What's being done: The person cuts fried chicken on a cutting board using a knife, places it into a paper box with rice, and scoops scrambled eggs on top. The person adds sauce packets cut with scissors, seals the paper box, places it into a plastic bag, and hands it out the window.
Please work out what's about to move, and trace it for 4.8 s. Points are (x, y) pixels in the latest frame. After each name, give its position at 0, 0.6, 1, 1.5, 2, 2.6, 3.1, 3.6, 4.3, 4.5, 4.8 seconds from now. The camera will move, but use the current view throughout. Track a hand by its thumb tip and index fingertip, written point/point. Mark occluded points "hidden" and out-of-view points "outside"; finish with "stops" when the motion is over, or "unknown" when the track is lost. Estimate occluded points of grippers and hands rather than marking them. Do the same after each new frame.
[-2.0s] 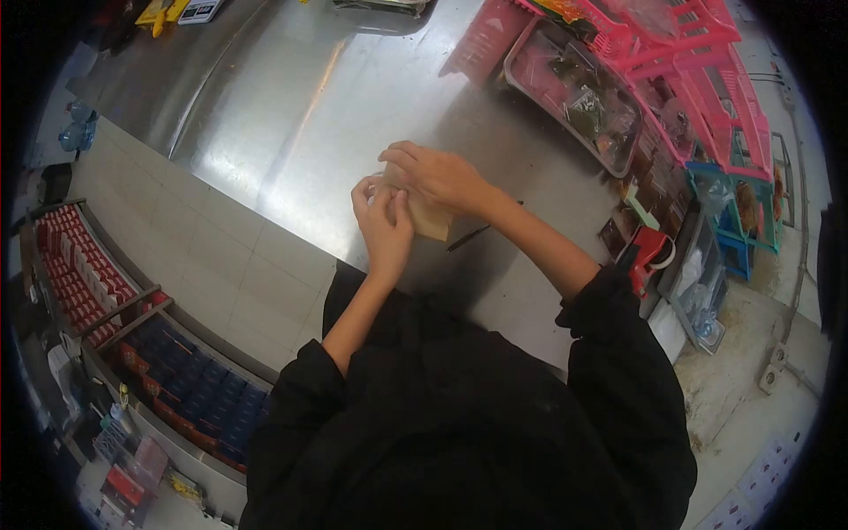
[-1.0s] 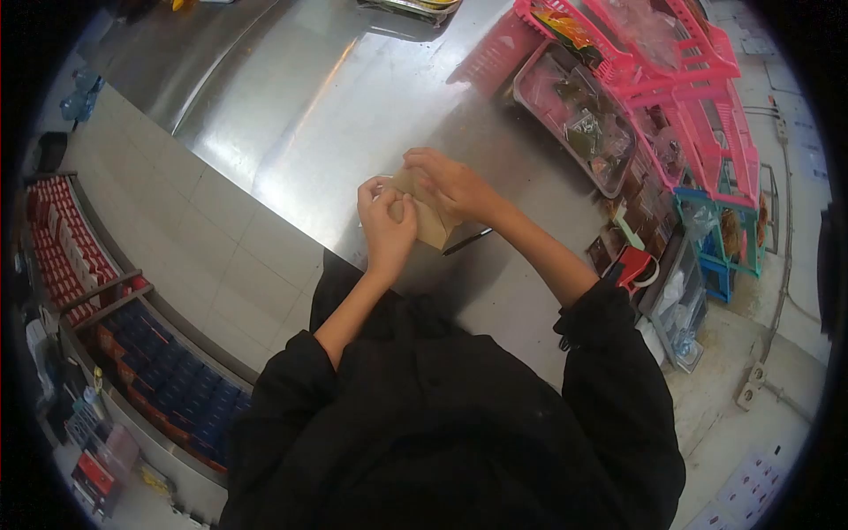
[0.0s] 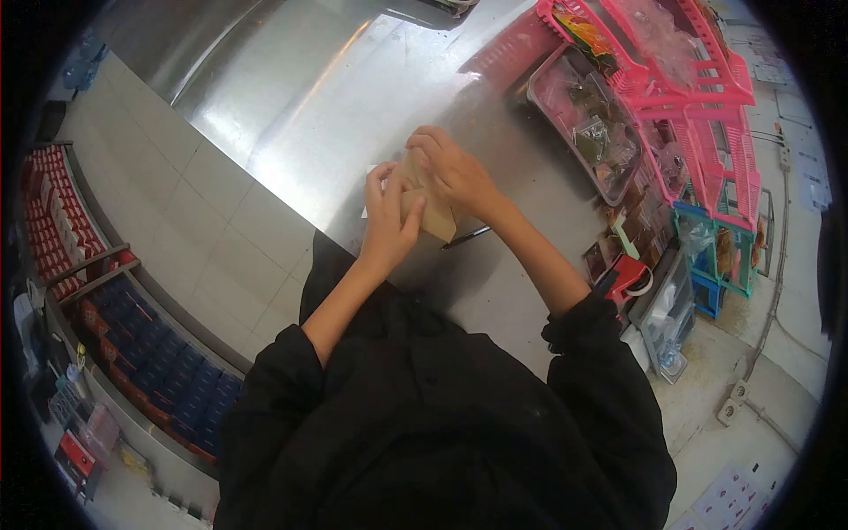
brown paper box: (427, 201) (429, 190) (430, 193) (456, 173) (482, 174) stops
white printed receipt: (367, 209) (367, 209) (367, 209) (406, 194) (516, 207) (501, 172) (489, 171) (486, 170) (506, 183) (501, 182) (498, 182)
left hand: (419, 198)/(411, 187) (364, 220)/(375, 161) (396, 165)/(395, 128) (394, 181)/(412, 155) (498, 228)/(501, 151) (476, 190)/(497, 175) (466, 188)/(485, 165) (465, 190)/(483, 166) (487, 203)/(499, 180) (472, 210)/(492, 195) (467, 215)/(489, 196)
right hand: (423, 165)/(414, 145) (450, 199)/(466, 166) (432, 203)/(475, 196) (440, 195)/(494, 144) (618, 320)/(617, 316) (602, 320)/(600, 320) (549, 167)/(548, 178) (498, 165)/(506, 187) (622, 310)/(616, 307) (624, 310)/(620, 309) (603, 320)/(601, 319)

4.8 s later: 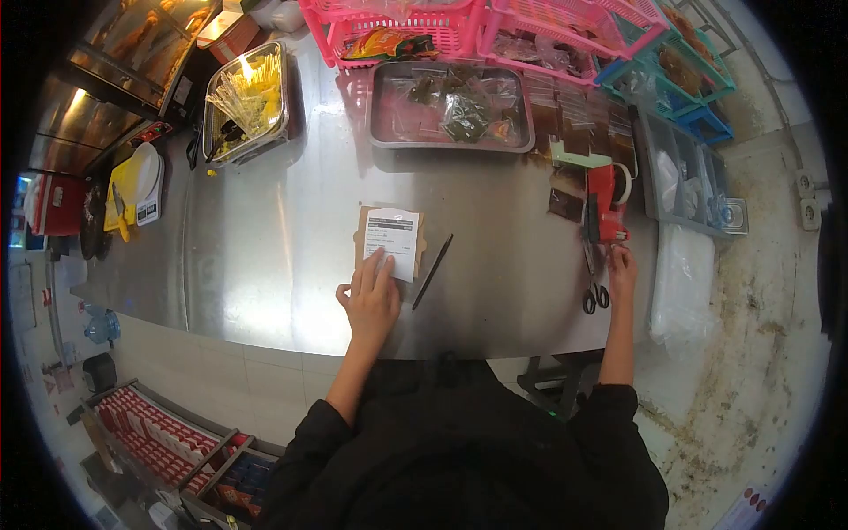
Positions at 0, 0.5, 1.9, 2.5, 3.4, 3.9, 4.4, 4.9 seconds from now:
clear plastic carrier bag: hidden hidden (678, 292) (679, 287) (608, 382) (524, 322) (534, 294) (597, 286)
left hand: (389, 284)/(388, 260) (394, 285)/(398, 251) (551, 270)/(537, 250) (683, 321)/(703, 294) (595, 373)/(622, 352) (437, 446)/(552, 362) (558, 340)/(548, 342) (619, 399)/(597, 406)
right hand: (616, 248)/(615, 248) (424, 236)/(434, 246) (690, 329)/(689, 324) (692, 320)/(689, 318) (643, 430)/(657, 403) (638, 329)/(615, 348) (546, 346)/(549, 330) (679, 296)/(671, 287)

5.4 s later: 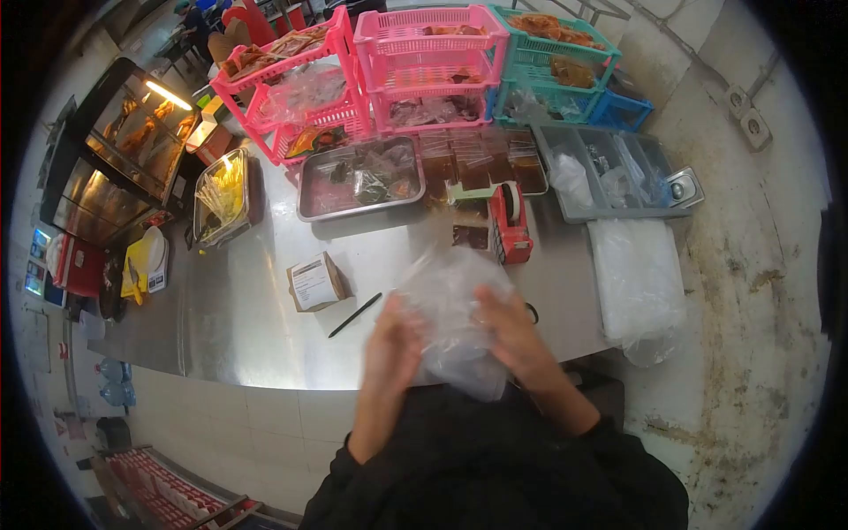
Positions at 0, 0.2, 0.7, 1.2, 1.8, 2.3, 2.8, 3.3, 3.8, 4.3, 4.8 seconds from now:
clear plastic carrier bag: (453, 318) (473, 337) (443, 332) (430, 321) (454, 329) (452, 319) (434, 307) (434, 307) (434, 307) (461, 305) (423, 342)
clear plastic glove: hidden hidden hidden hidden (600, 160) (581, 173) (590, 180) (617, 178) (635, 184) (465, 296) hidden
left hand: (394, 304)/(402, 305) (310, 333)/(319, 326) (387, 347)/(386, 330) (386, 357)/(363, 353) (452, 353)/(439, 305) (427, 350)/(425, 340) (565, 249)/(580, 238) (585, 185)/(578, 180) (613, 217)/(589, 206) (422, 350)/(412, 340) (387, 367)/(371, 346)
right hand: (486, 282)/(476, 299) (619, 269)/(603, 267) (496, 295)/(503, 276) (444, 330)/(452, 293) (537, 244)/(526, 238) (591, 182)/(594, 185) (604, 183)/(601, 184) (637, 185)/(635, 187) (664, 210)/(668, 206) (466, 331)/(463, 322) (323, 306)/(282, 280)

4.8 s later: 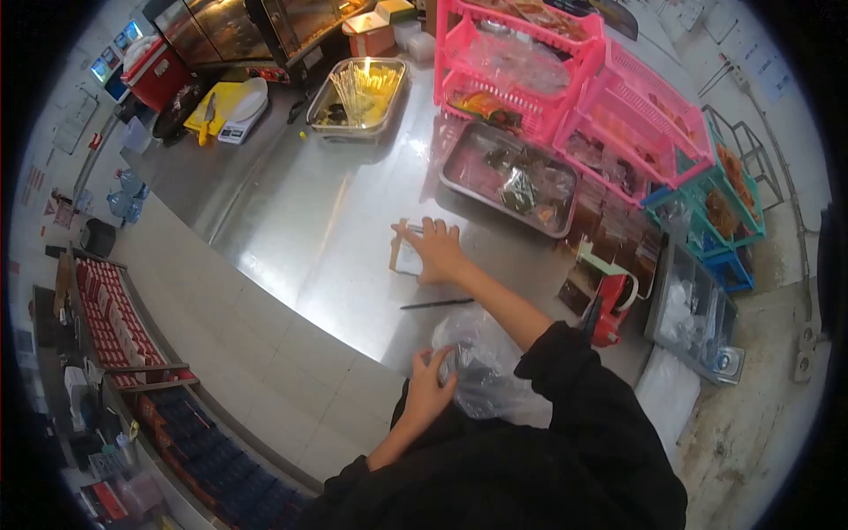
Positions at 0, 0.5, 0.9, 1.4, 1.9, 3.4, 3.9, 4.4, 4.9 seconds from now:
brown paper box: (413, 250) (506, 362) (501, 354) (495, 359) (544, 381) hidden hidden (487, 377) (543, 346)
white printed receipt: (411, 253) (507, 364) (499, 355) (493, 360) (543, 381) hidden hidden (493, 375) (557, 312)
clear plastic carrier bag: (485, 366) (496, 356) (513, 352) (483, 361) (544, 383) (457, 409) (472, 377) (441, 404) (557, 263)
left hand: (454, 379)/(450, 350) (460, 376)/(455, 342) (468, 374)/(442, 346) (437, 387)/(455, 379) (492, 412)/(494, 376) (520, 396)/(548, 377) (506, 407)/(527, 400) (490, 401)/(500, 402) (586, 319)/(582, 307)
right hand: (421, 281)/(397, 230) (508, 406)/(491, 348) (498, 379)/(494, 337) (493, 384)/(498, 351) (654, 441)/(668, 428) (483, 409)/(480, 378) (515, 351)/(508, 304) (703, 438)/(716, 405) (549, 383)/(617, 382)

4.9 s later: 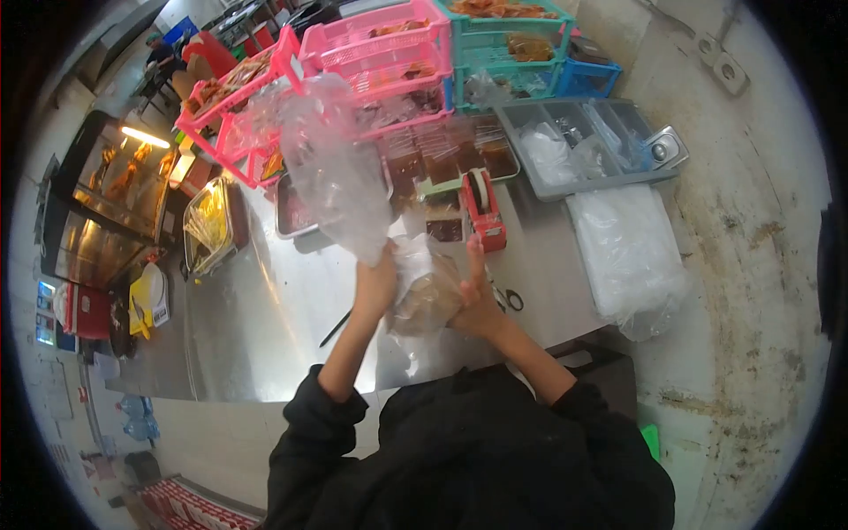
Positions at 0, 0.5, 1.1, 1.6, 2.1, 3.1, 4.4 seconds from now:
brown paper box: (425, 291) (415, 337) (416, 323) (409, 328) (421, 319) (417, 315) (418, 289)
white printed receipt: (411, 257) (431, 314) (417, 321) (404, 320) (409, 318) (419, 313) hidden
clear plastic carrier bag: (371, 225) (480, 379) (405, 278) (448, 299) (432, 286) (377, 303) (437, 281)
left hand: (391, 249)/(392, 241) (432, 322)/(440, 310) (423, 298)/(416, 296) (423, 314)/(411, 307) (413, 312)/(408, 294) (410, 304)/(409, 302) (428, 313)/(421, 305)
right hand: (426, 320)/(456, 273) (432, 332)/(424, 311) (520, 126)/(517, 125) (512, 109)/(513, 113) (469, 308)/(472, 306) (428, 305)/(431, 303) (387, 301)/(378, 284)

